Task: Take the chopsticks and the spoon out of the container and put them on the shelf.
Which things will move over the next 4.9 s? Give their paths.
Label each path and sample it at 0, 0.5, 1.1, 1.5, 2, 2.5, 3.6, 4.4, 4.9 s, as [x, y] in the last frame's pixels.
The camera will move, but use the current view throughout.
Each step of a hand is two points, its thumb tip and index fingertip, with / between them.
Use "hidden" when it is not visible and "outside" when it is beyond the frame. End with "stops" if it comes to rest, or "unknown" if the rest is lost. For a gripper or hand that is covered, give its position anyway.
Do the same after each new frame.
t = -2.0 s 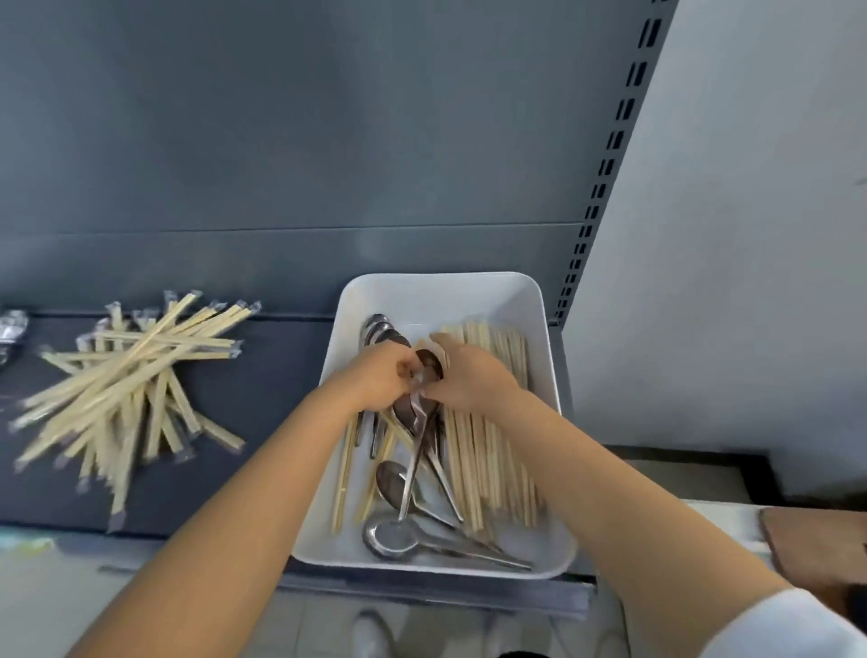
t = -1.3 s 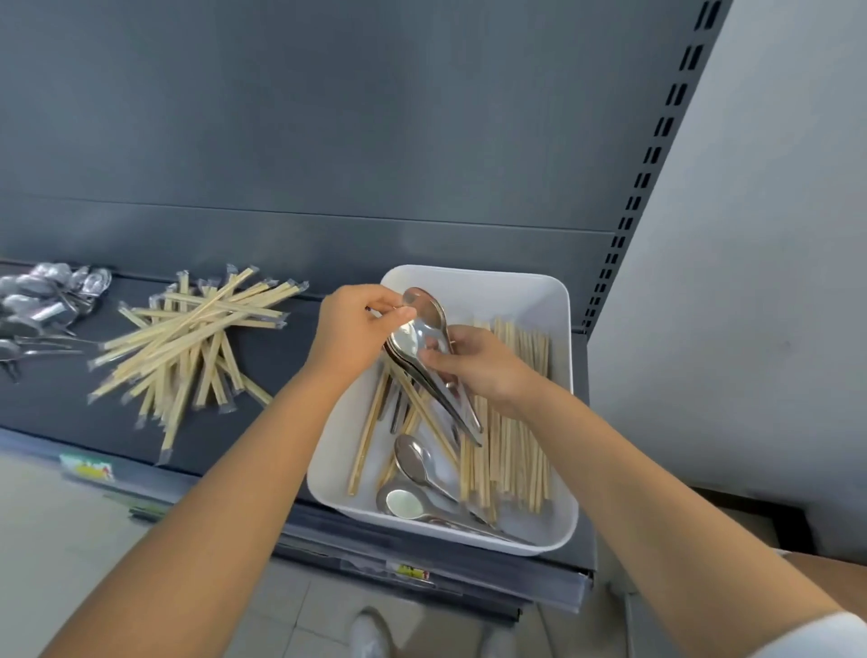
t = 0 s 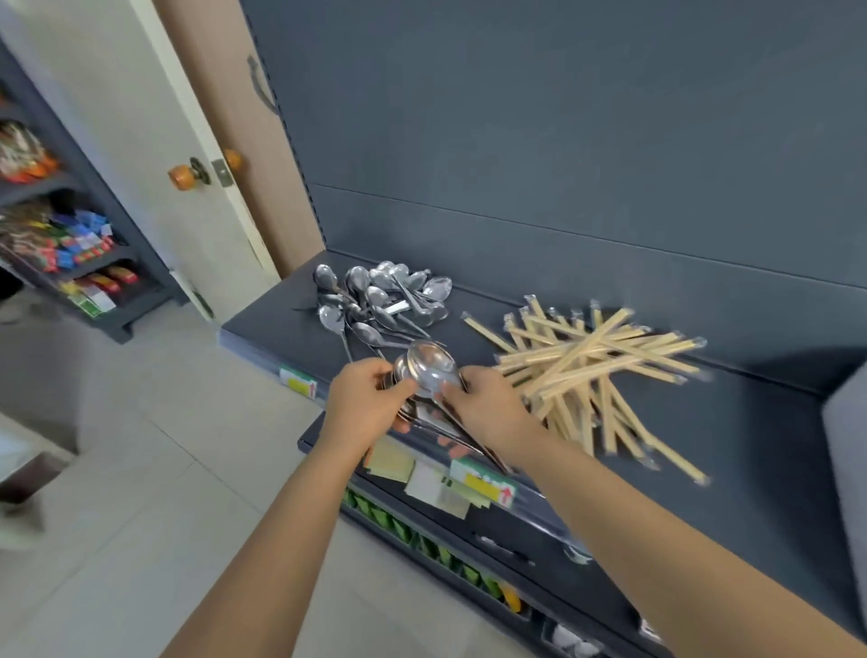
bunch of metal spoons: [440, 393] [384, 300] [376, 276] [373, 280] [361, 268] [372, 284] hidden hidden hidden
left hand: [413, 380]/[403, 390] [355, 296]/[350, 295] [361, 252]/[354, 263] [354, 262]/[359, 256] [364, 256]/[370, 255] [364, 277]/[369, 263] outside outside outside
right hand: [441, 383]/[438, 401] [403, 288]/[400, 300] [396, 268]/[396, 281] [395, 274]/[400, 286] [373, 263]/[366, 277] [384, 289]/[391, 293] outside outside outside

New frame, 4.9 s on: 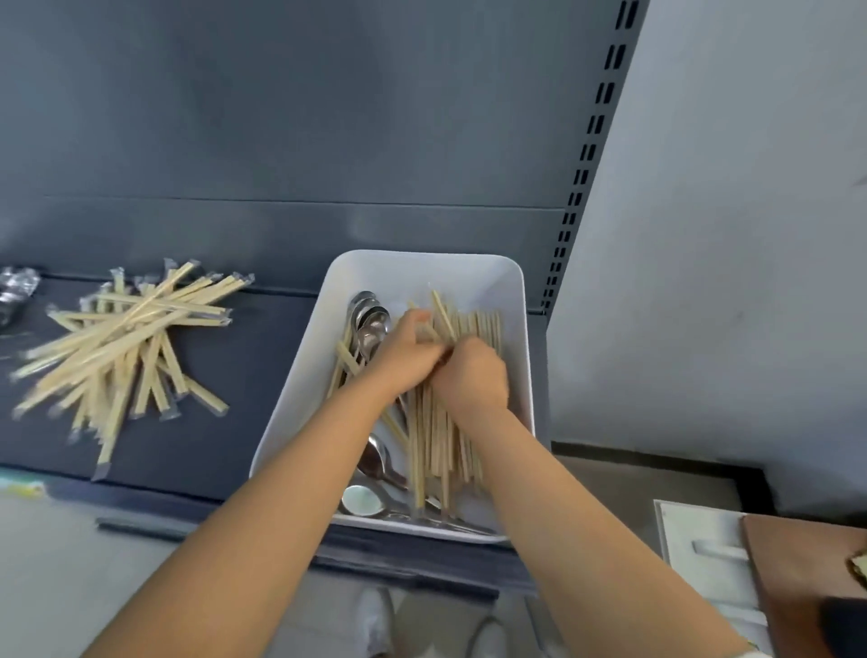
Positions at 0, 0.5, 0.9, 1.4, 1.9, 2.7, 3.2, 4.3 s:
bundle of wrapped chopsticks: [436, 393] [426, 378] [421, 359] [153, 324] outside [100, 296] hidden hidden
left hand: [446, 342]/[429, 309] [424, 355]/[432, 352] [406, 335]/[416, 314] [141, 310]/[135, 266] outside [96, 278]/[121, 254] [20, 321]/[75, 268] [407, 381]/[428, 346]
right hand: [450, 362]/[451, 360] [408, 370]/[424, 348] [408, 349]/[408, 340] [144, 247]/[156, 251] [14, 335]/[22, 325] [103, 289]/[159, 276] [47, 360]/[103, 337] [423, 408]/[448, 362]

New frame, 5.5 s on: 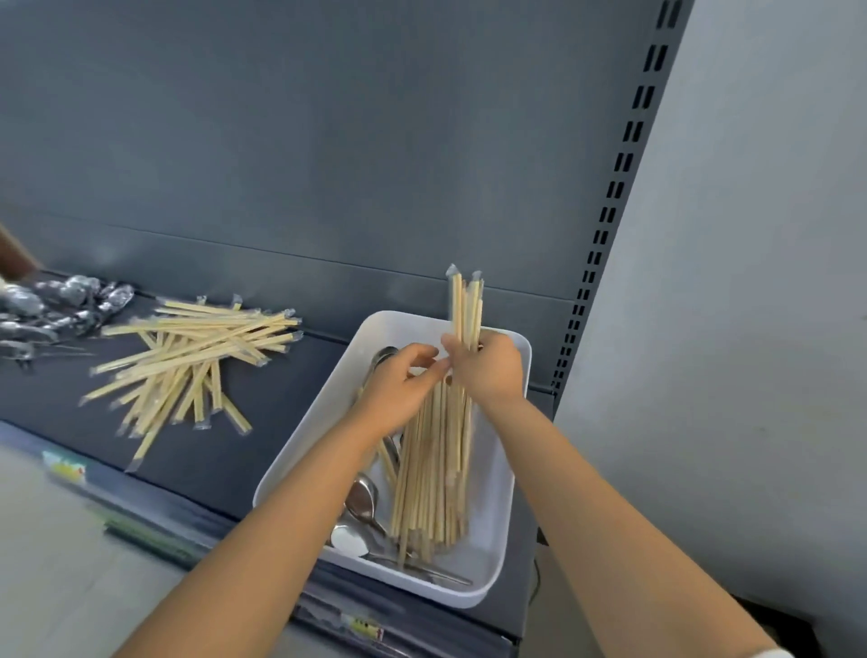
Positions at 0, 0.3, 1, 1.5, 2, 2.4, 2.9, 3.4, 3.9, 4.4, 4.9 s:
bundle of wrapped chopsticks: [457, 380] [412, 378] [130, 384] [203, 343] [221, 356] [209, 377] stops
bundle of wrapped chopsticks: hidden hidden hidden hidden hidden hidden hidden [433, 458] [433, 458] [438, 454] [427, 432]
left hand: [447, 358]/[443, 354] [421, 368]/[419, 354] [89, 364]/[105, 376] [158, 356]/[176, 334] [189, 321]/[214, 312] [149, 372]/[191, 360] [174, 407]/[223, 377] [306, 458]/[341, 420] [427, 438]/[435, 421] [426, 450]/[429, 396] [427, 411]/[424, 367]
right hand: [445, 333]/[450, 354] [395, 312]/[400, 339] [121, 348]/[138, 350] [199, 337]/[207, 334] [219, 355]/[265, 356] [193, 377]/[193, 396] [187, 411]/[237, 391] [320, 542]/[358, 461] [438, 504]/[443, 493] [442, 453]/[452, 443] [450, 414]/[448, 411]

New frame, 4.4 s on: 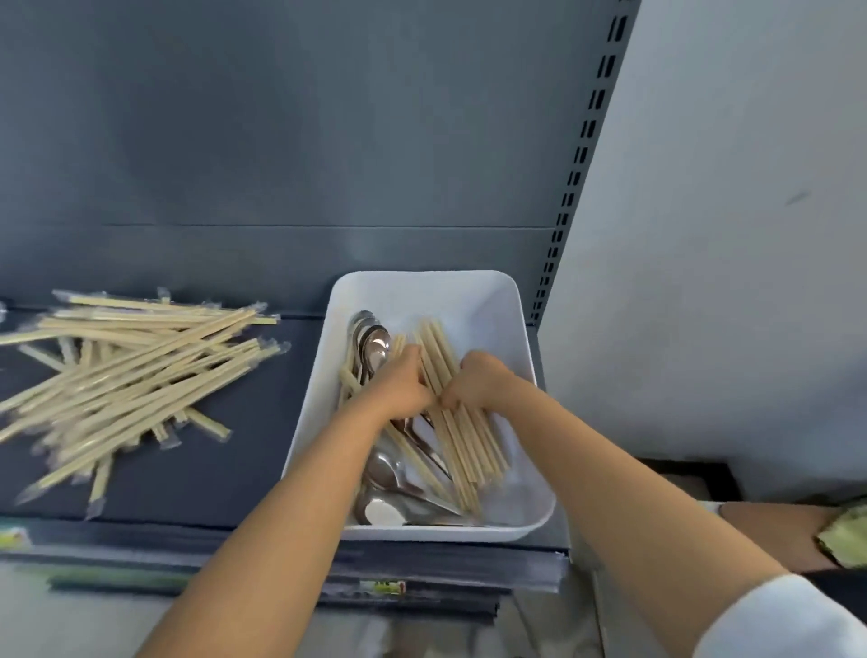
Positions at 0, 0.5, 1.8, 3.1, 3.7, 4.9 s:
bundle of wrapped chopsticks: [444, 407] [428, 388] [435, 404] outside [101, 346] [122, 347]
left hand: [433, 406]/[419, 352] [426, 367]/[411, 324] [461, 375]/[443, 383] outside [80, 297]/[95, 301] [342, 412]/[349, 371]
right hand: [451, 405]/[463, 392] [450, 365]/[448, 363] [460, 349]/[450, 363] outside [87, 299]/[95, 313] [391, 491]/[411, 423]

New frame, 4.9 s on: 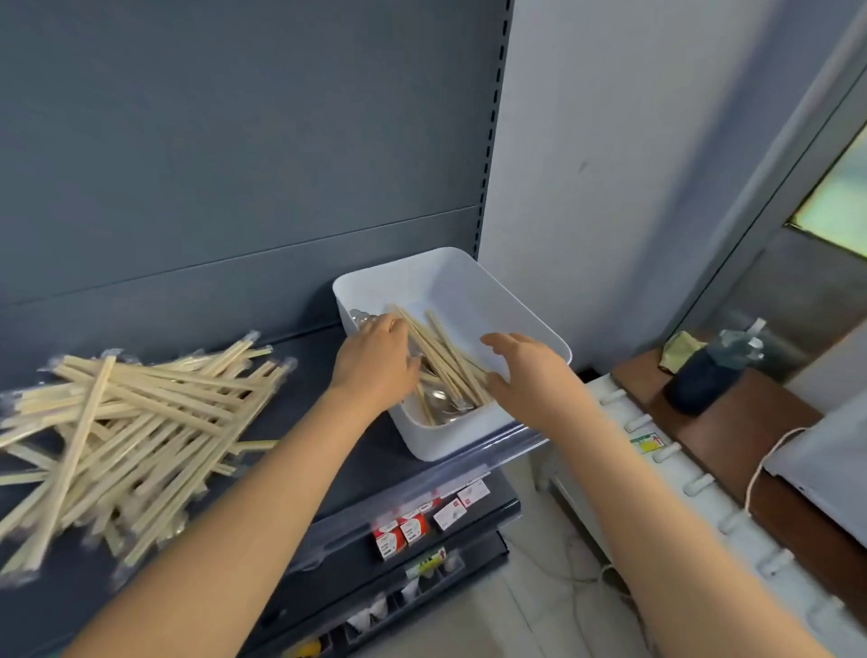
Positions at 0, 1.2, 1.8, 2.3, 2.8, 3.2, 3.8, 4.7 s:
metal spoon: hidden [382, 331] [388, 339] [404, 310] [363, 306] [71, 529] outside outside
metal spoon: hidden [422, 316] [421, 322] [424, 291] [379, 282] [105, 526] outside outside
left hand: [421, 350]/[404, 327] [390, 322]/[376, 318] [389, 329]/[385, 328] [381, 290]/[388, 283] [337, 287]/[330, 274] [24, 520]/[2, 506] outside outside
right hand: [494, 366]/[481, 327] [429, 323]/[432, 329] [428, 333]/[426, 341] [417, 281]/[423, 311] [367, 273]/[373, 313] [43, 530]/[93, 580] outside outside

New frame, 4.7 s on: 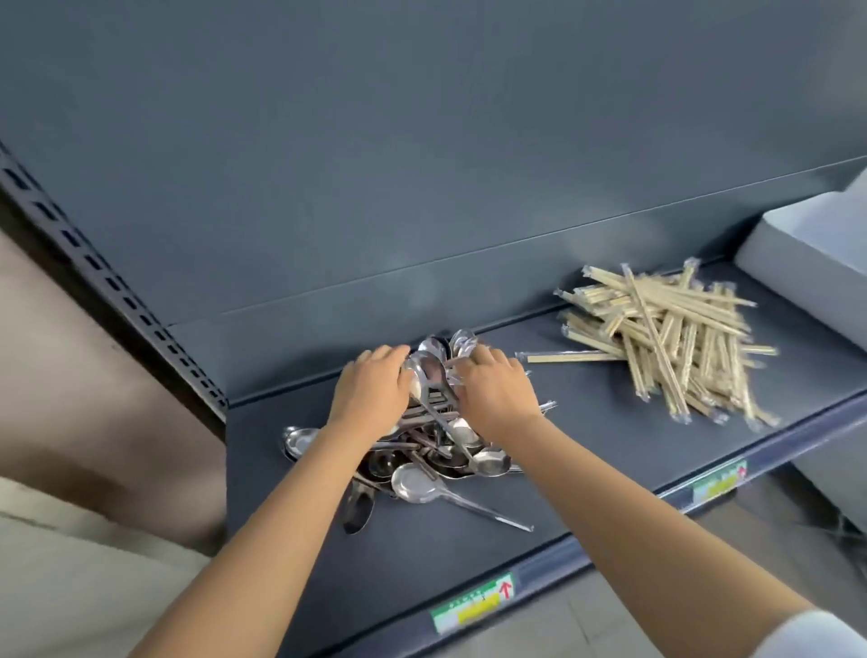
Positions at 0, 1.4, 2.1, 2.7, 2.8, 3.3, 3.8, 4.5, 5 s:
wrapped pair of chopsticks: hidden hidden [838, 304] [838, 284] [835, 281] outside outside [757, 311] [700, 303]
small bundle of wrapped chopsticks: hidden hidden hidden [855, 286] [858, 274] [866, 244] outside [790, 329] [712, 316]
left hand: [408, 361]/[406, 340] outside [829, 285]/[814, 279] [842, 267]/[845, 280] [839, 264]/[841, 274] outside/[863, 212] outside [771, 292]/[747, 284] [707, 293]/[691, 276]
right hand: [453, 381]/[458, 364] outside [860, 283]/[841, 271] [843, 273]/[848, 274] [842, 265]/[863, 262] [856, 232]/[858, 241] outside [761, 314]/[772, 326] [722, 293]/[712, 291]

